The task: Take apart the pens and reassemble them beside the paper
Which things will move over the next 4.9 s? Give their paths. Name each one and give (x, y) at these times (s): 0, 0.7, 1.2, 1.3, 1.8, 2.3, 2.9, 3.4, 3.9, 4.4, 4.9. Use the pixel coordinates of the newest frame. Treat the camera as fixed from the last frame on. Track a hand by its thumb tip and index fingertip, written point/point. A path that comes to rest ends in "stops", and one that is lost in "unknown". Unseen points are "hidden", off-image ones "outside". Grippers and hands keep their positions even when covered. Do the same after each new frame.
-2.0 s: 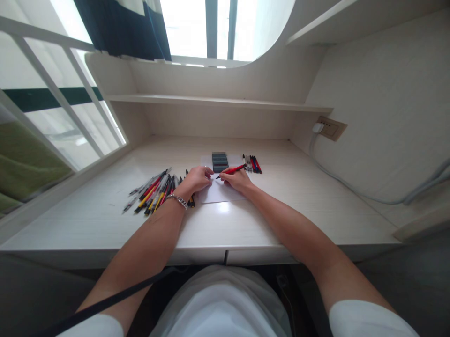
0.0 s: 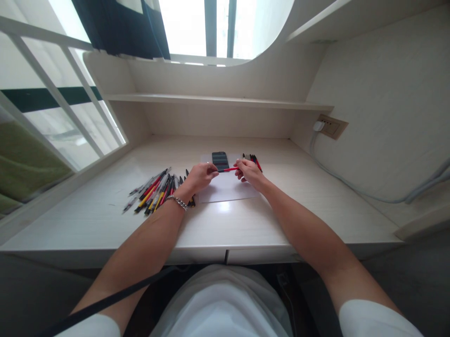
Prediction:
red pen with black grip: (230, 169) (232, 166) (271, 152) (268, 155) (260, 165) stops
red pen barrel: hidden hidden hidden hidden hidden hidden (146, 190) (148, 190) (149, 178) (207, 168) (225, 176)
black pen grip section: hidden hidden hidden hidden hidden hidden hidden hidden (157, 166) (219, 161) (237, 174)
left hand: (218, 172)/(218, 173) (217, 169)/(216, 166) (219, 175)/(219, 174) (219, 175)/(220, 174) (220, 176)/(220, 175) (218, 173)/(219, 173) (156, 177)/(152, 179) (156, 186)/(149, 191) (152, 180)/(143, 187) (205, 170)/(205, 173) (221, 178)/(221, 180)
right hand: (236, 159)/(234, 167) (242, 168)/(239, 168) (272, 158)/(273, 158) (270, 162)/(271, 162) (262, 166)/(263, 167) (262, 163)/(264, 165) (226, 182)/(226, 184) (228, 182)/(228, 184) (228, 183)/(228, 185) (239, 174)/(239, 176) (246, 170)/(246, 174)

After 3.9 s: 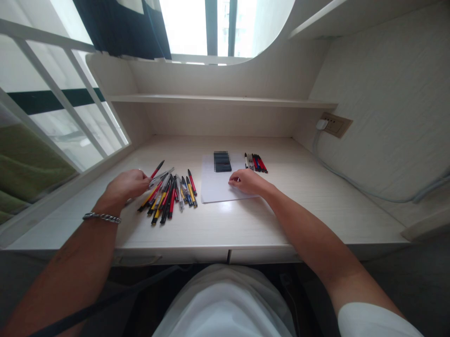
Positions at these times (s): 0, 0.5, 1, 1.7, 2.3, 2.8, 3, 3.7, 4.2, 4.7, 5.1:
red pen barrel: (151, 178) (209, 168) (227, 176) (224, 178) (224, 178) (221, 178) stops
black pen grip section: (159, 167) (221, 161) (239, 173) (238, 176) (238, 176) (230, 175) stops
left hand: (154, 180)/(146, 187) (207, 170)/(207, 172) (223, 177)/(223, 180) (219, 180)/(222, 175) (219, 181)/(221, 176) (226, 179)/(226, 179) (225, 178)/(225, 177) (224, 178)/(225, 178) (225, 177)/(226, 177) (225, 178)/(224, 178) (225, 179)/(226, 181)
right hand: (230, 183)/(230, 184) (241, 174)/(241, 175) (248, 170)/(248, 173) (243, 172)/(241, 174) (236, 179)/(235, 176) (233, 175)/(230, 176) (231, 175)/(229, 174) (231, 174)/(232, 180) (230, 170)/(231, 180) (229, 174)/(229, 175) (230, 176)/(229, 177)

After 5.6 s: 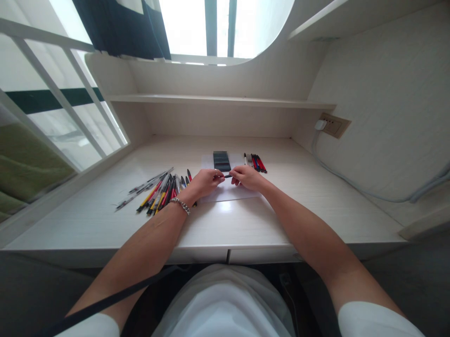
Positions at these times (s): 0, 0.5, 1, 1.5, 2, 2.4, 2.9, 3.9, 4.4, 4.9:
black pen grip section: (229, 176) (228, 177) (227, 178) (228, 178) (229, 179) (227, 178) (229, 178) (233, 173) (237, 172) (240, 171)
right hand: (230, 173)/(231, 181) (228, 178)/(227, 176) (229, 178)/(228, 177) (228, 176)/(228, 181) (228, 174)/(228, 180) (228, 179)/(227, 177) (229, 175)/(228, 179) (235, 175)/(233, 172) (239, 174)/(237, 169) (241, 174)/(239, 169)

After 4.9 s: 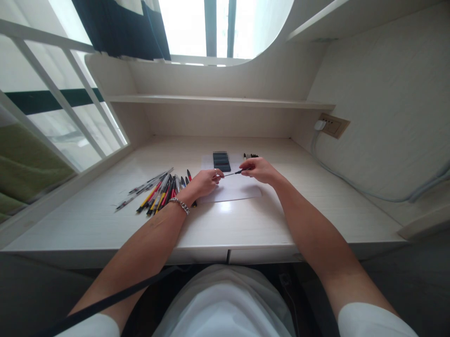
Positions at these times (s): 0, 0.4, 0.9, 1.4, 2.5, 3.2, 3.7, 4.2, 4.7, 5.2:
red pen barrel: (217, 178) (216, 177) (213, 174) (212, 174) (212, 175) (213, 175) (210, 171) (211, 173) (220, 179) (222, 179)
black pen grip section: (240, 171) (241, 171) (232, 172) stops
left hand: (219, 179)/(223, 178) (218, 179)/(223, 177) (215, 176)/(220, 174) (215, 177)/(220, 175) (213, 178)/(219, 175) (216, 179)/(221, 176) (215, 173)/(215, 172) (218, 175)/(219, 175) (223, 178)/(226, 180) (223, 179)/(227, 178)
right hand: (241, 174)/(239, 169) (242, 172)/(241, 167) (234, 173)/(230, 171) (233, 172)/(229, 170) (235, 173)/(232, 175) (231, 170)/(227, 169) (243, 171)/(240, 172) (235, 172)/(234, 175) (225, 170)/(220, 178) (222, 176)/(221, 180)

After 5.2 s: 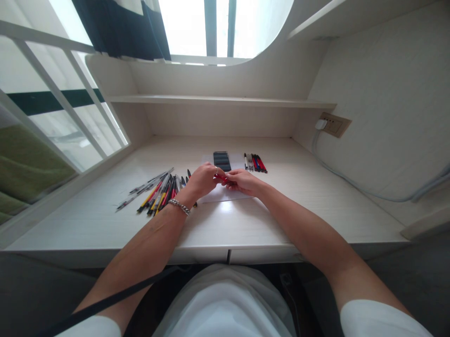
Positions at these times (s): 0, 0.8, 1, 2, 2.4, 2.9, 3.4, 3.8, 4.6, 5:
red pen barrel: (222, 179) (222, 176) (221, 175) (213, 169) (217, 174) (228, 177) (224, 175) (227, 184) (226, 187) (226, 172)
left hand: (223, 179)/(227, 178) (223, 170)/(222, 162) (223, 169)/(221, 160) (215, 173)/(215, 174) (219, 180)/(217, 181) (227, 182)/(224, 183) (223, 181)/(223, 183) (224, 188)/(223, 188) (224, 178)/(223, 180) (224, 176)/(224, 178)
right hand: (223, 176)/(221, 180) (223, 175)/(222, 180) (223, 175)/(222, 180) (233, 173)/(232, 175) (236, 178)/(234, 180) (236, 175)/(234, 177) (229, 172)/(229, 175) (234, 183)/(233, 184) (239, 185)/(236, 186) (232, 169)/(229, 170)

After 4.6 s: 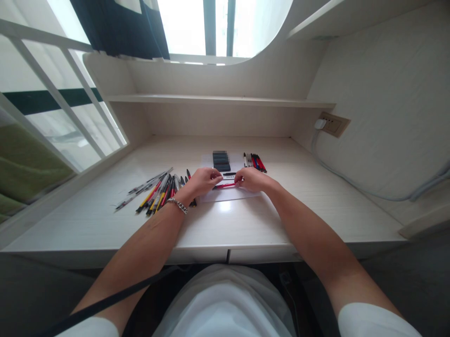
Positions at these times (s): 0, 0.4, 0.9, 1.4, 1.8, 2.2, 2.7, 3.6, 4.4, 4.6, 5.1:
red pen barrel: (226, 186) (226, 172) (221, 166) (223, 172) (225, 175) (224, 173) (219, 166) (216, 169) (214, 171) stops
thin pen ink refill: (229, 180) (229, 180) (229, 180) (229, 180) (229, 180) (229, 180) (229, 179) (229, 169) stops
left hand: (223, 178)/(222, 180) (224, 176)/(223, 178) (222, 172)/(220, 172) (223, 177)/(222, 177) (224, 180)/(223, 179) (225, 177)/(224, 177) (220, 172)/(219, 169) (218, 172)/(219, 170) (218, 174)/(219, 173) stops
right hand: (238, 185)/(236, 185) (231, 169)/(228, 170) (229, 183)/(228, 185) (235, 167)/(233, 169) (232, 171)/(229, 174) (229, 169)/(228, 170) (237, 180)/(237, 181) (241, 167)/(236, 169) (237, 167)/(236, 169) (233, 176)/(231, 176) (239, 169)/(236, 170)

